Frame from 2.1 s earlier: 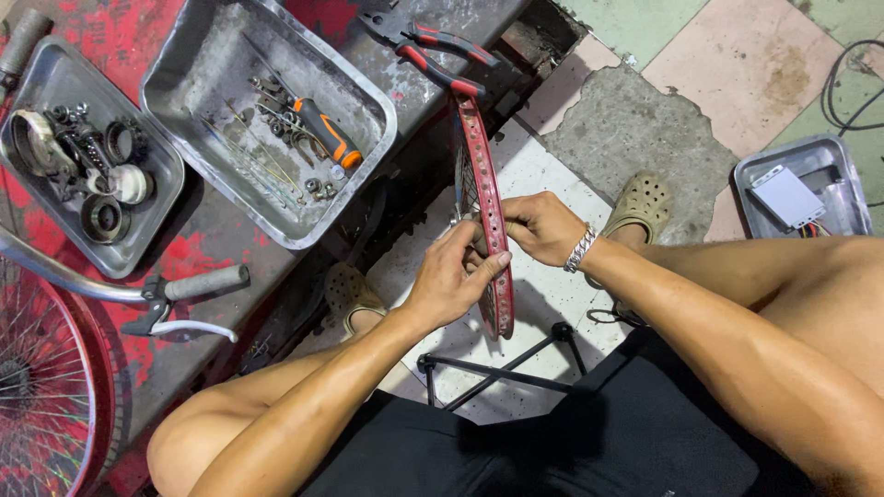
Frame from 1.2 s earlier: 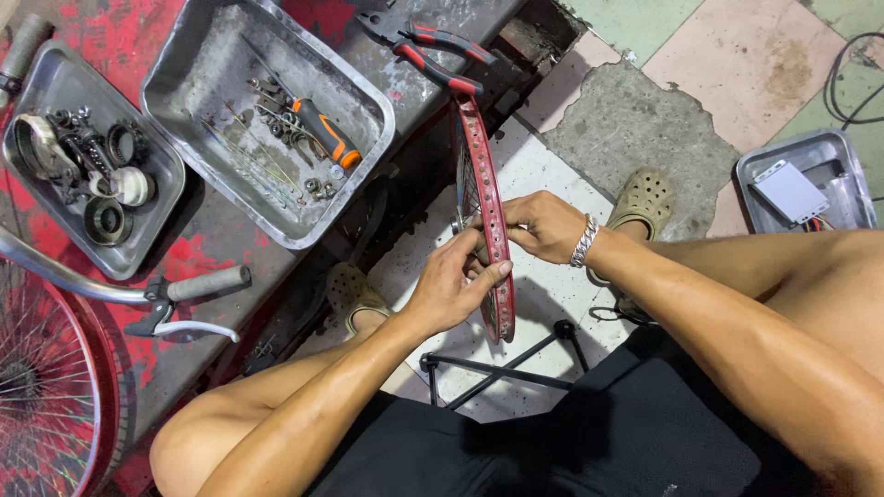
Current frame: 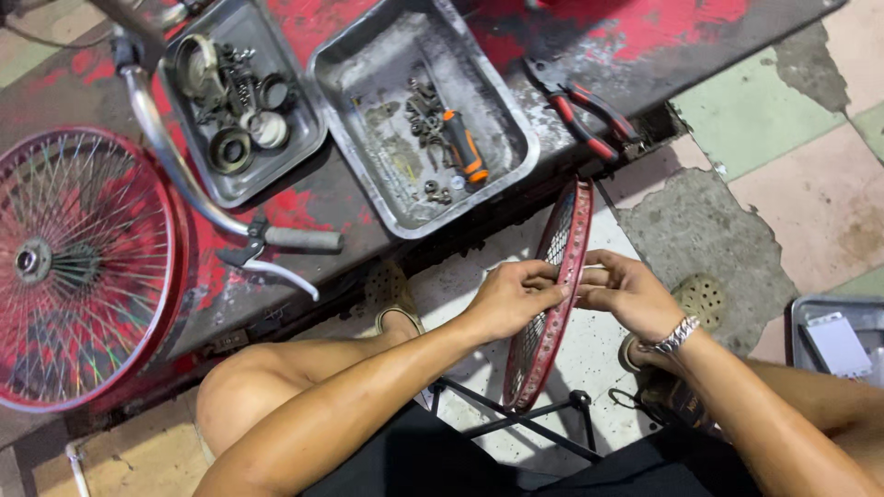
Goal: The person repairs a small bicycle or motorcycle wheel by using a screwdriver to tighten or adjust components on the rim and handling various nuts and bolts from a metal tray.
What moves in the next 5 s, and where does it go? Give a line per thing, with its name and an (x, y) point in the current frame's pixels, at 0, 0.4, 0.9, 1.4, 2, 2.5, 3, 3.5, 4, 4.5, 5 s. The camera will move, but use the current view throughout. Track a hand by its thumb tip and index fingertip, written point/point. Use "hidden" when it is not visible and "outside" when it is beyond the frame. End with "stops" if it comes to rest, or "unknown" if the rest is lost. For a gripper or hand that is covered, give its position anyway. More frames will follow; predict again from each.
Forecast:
red spoked wheel: (548, 294) (534, 308) (536, 295) (537, 296) (549, 283) (550, 285) (541, 286) (538, 290) (534, 284) stops
left hand: (566, 293)/(559, 280) (570, 295)/(562, 283) (575, 296)/(567, 281) (569, 283)/(564, 268) (566, 274)/(563, 264) (569, 276)/(566, 265) (576, 288)/(569, 274) (574, 287)/(571, 272) (573, 280)/(568, 267) stops
right hand: (580, 296)/(567, 266) (513, 221)/(502, 196) (422, 199)/(414, 195) (542, 235)/(537, 217) (617, 270)/(596, 249) (602, 258)/(583, 240) (583, 69)/(591, 55) (444, 187)/(429, 171) (446, 163)/(441, 141) (429, 140)/(427, 114) (422, 115)/(419, 109)

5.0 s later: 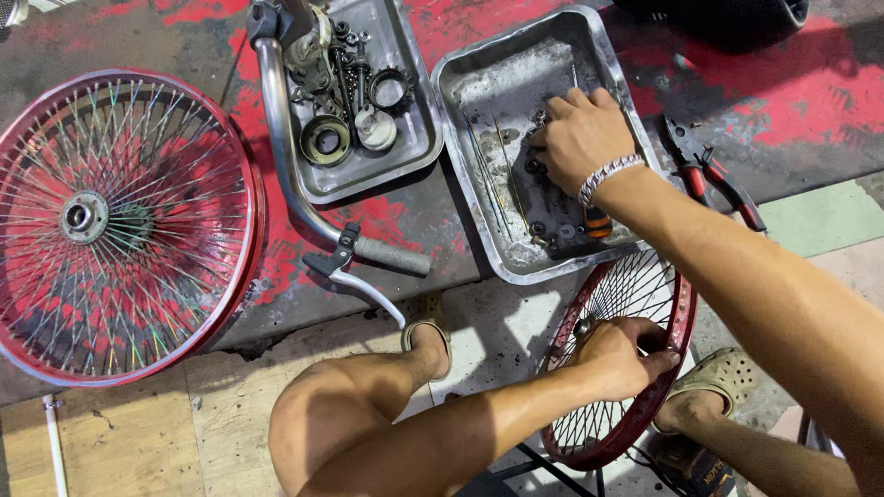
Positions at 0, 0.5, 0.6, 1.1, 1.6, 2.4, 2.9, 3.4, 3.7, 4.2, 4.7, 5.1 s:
red spoked wheel: (619, 351) (618, 354) (615, 353) (616, 351) (640, 359) stops
small metal spoke nipple: hidden hidden hidden hidden (730, 378) (681, 361) (677, 358) hidden hidden hidden hidden hidden
left hand: (675, 360)/(661, 341) (676, 362)/(664, 346) (675, 362)/(661, 343) (667, 358)/(655, 339) (670, 369)/(657, 344) (658, 385)/(656, 352) (659, 387)/(656, 351) (661, 398)/(654, 358) (664, 398)/(660, 361) (662, 395)/(658, 360) (663, 386)/(649, 347) (661, 384)/(655, 349)
right hand: (544, 153)/(539, 145) (554, 147)/(556, 132) (546, 149)/(547, 137) (574, 183)/(584, 172) (749, 387)/(730, 370) (695, 372)/(693, 358) (681, 371)/(682, 344) (681, 374)/(684, 342) (683, 374)/(688, 343) (683, 368)/(686, 342) stops

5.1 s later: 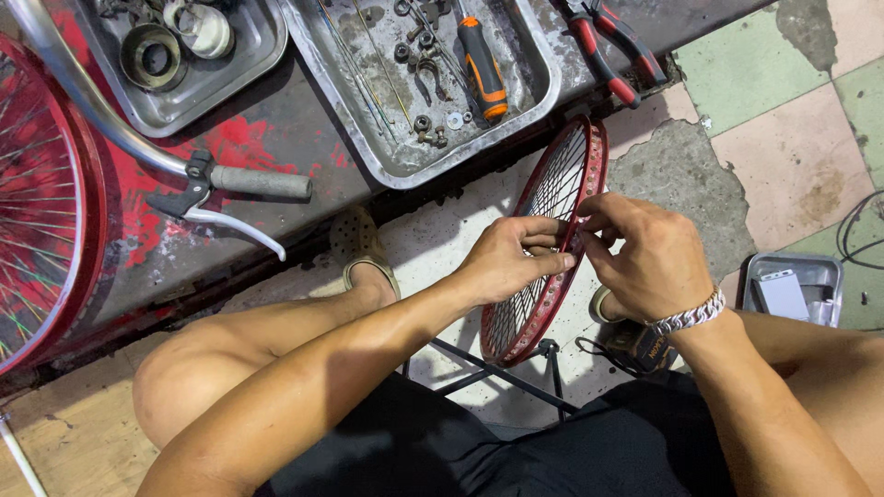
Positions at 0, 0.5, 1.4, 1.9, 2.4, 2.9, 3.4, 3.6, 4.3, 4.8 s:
orange and black screwdriver: (474, 46) (474, 46) (474, 46) (474, 46) (474, 46) (474, 46) (474, 46) (474, 46) (469, 44) outside
right hand: (587, 237)/(583, 211) (585, 239)/(581, 215) (579, 242)/(586, 225) (576, 231)/(589, 223) (579, 236)/(585, 229) (579, 237)/(585, 225) (576, 234)/(583, 221) (579, 231)/(586, 222) (441, 127)/(464, 88) (870, 132)/outside

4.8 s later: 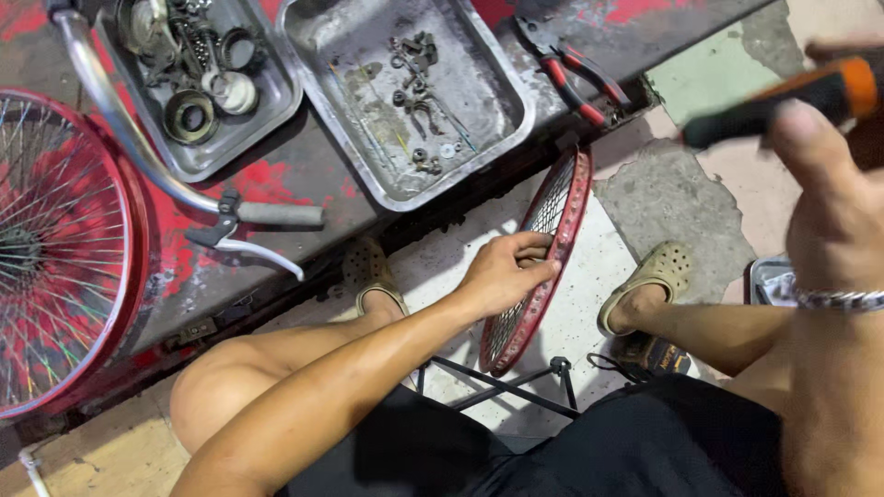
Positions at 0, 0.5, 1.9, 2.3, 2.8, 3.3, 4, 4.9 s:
orange and black screwdriver: (815, 99) (719, 201) (672, 199) (671, 198) (651, 211) (650, 212) (632, 225) (626, 187)
left hand: (556, 266)/(551, 243) (556, 257)/(551, 236) (538, 245)/(536, 235) stops
right hand: (774, 125)/(796, 87) (680, 206)/(675, 201) (606, 218)/(626, 191) (602, 218)/(619, 200) (589, 231)/(599, 218) (591, 233)/(601, 220) (578, 246)/(576, 225) (588, 224)/(577, 206)

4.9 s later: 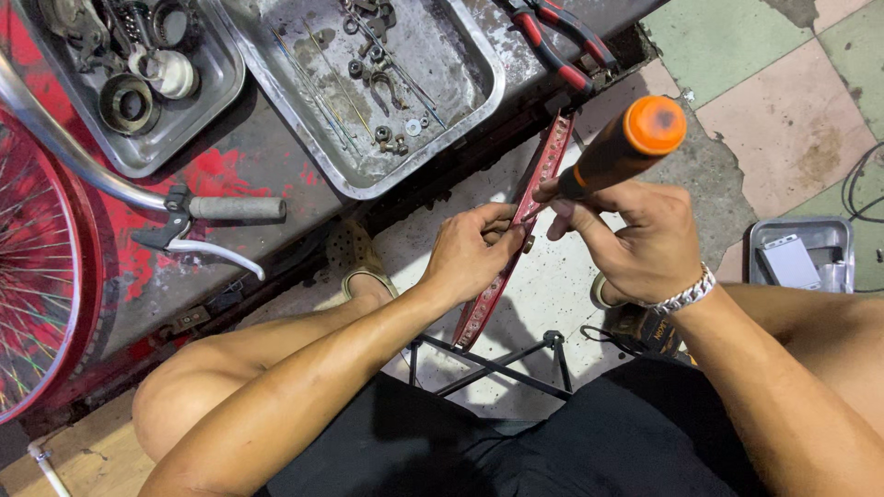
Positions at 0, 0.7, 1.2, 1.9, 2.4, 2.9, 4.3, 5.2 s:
orange and black screwdriver: (602, 166) (590, 186) (604, 194) (609, 198) (607, 181) (612, 185) (592, 186) (585, 221)
left hand: (521, 233)/(519, 214) (525, 236)/(523, 218) (524, 237)/(521, 216) (525, 238)/(522, 217) (522, 238)/(518, 218) (522, 233)/(521, 215) (529, 242)/(526, 220) (543, 259)/(528, 236)
right hand: (562, 209)/(549, 189) (557, 220)/(552, 201) (549, 222)/(554, 204) (550, 225)/(557, 204) (564, 222)/(550, 198) (554, 216)/(555, 198) (544, 217)/(558, 202) (545, 242)/(563, 226)

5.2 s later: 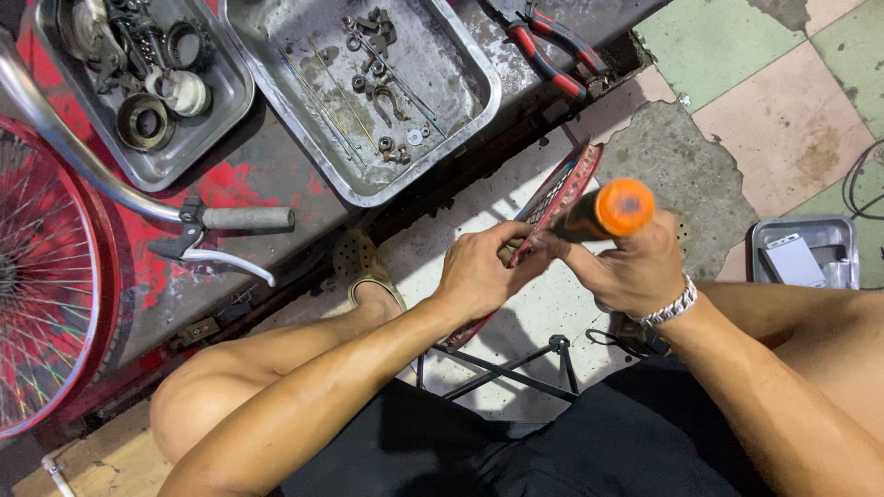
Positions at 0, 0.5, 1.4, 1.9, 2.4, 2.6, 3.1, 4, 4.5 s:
red spoked wheel: (522, 244) (531, 270) (511, 248) (516, 252) (518, 253) (519, 256) (520, 254) (523, 262) (521, 261)
orange and black screwdriver: (583, 221) (712, 391) (660, 405) (600, 417) (601, 411) (604, 414) (612, 410) (608, 417) (608, 410)
left hand: (545, 261)/(530, 239) (569, 277)/(555, 258) (549, 300)/(537, 271) (557, 314)/(542, 282) (557, 315)/(544, 290) (558, 318)/(548, 290) (569, 317)/(553, 289) (566, 324)/(553, 306) (561, 320)/(553, 307)
right hand: (545, 242)/(562, 226) (675, 408)/(694, 359) (640, 457)/(649, 417) (597, 446)/(609, 397) (595, 439)/(610, 390) (601, 443)/(612, 394) (611, 445)/(622, 392) (621, 433)/(617, 432) (619, 429)/(624, 427)

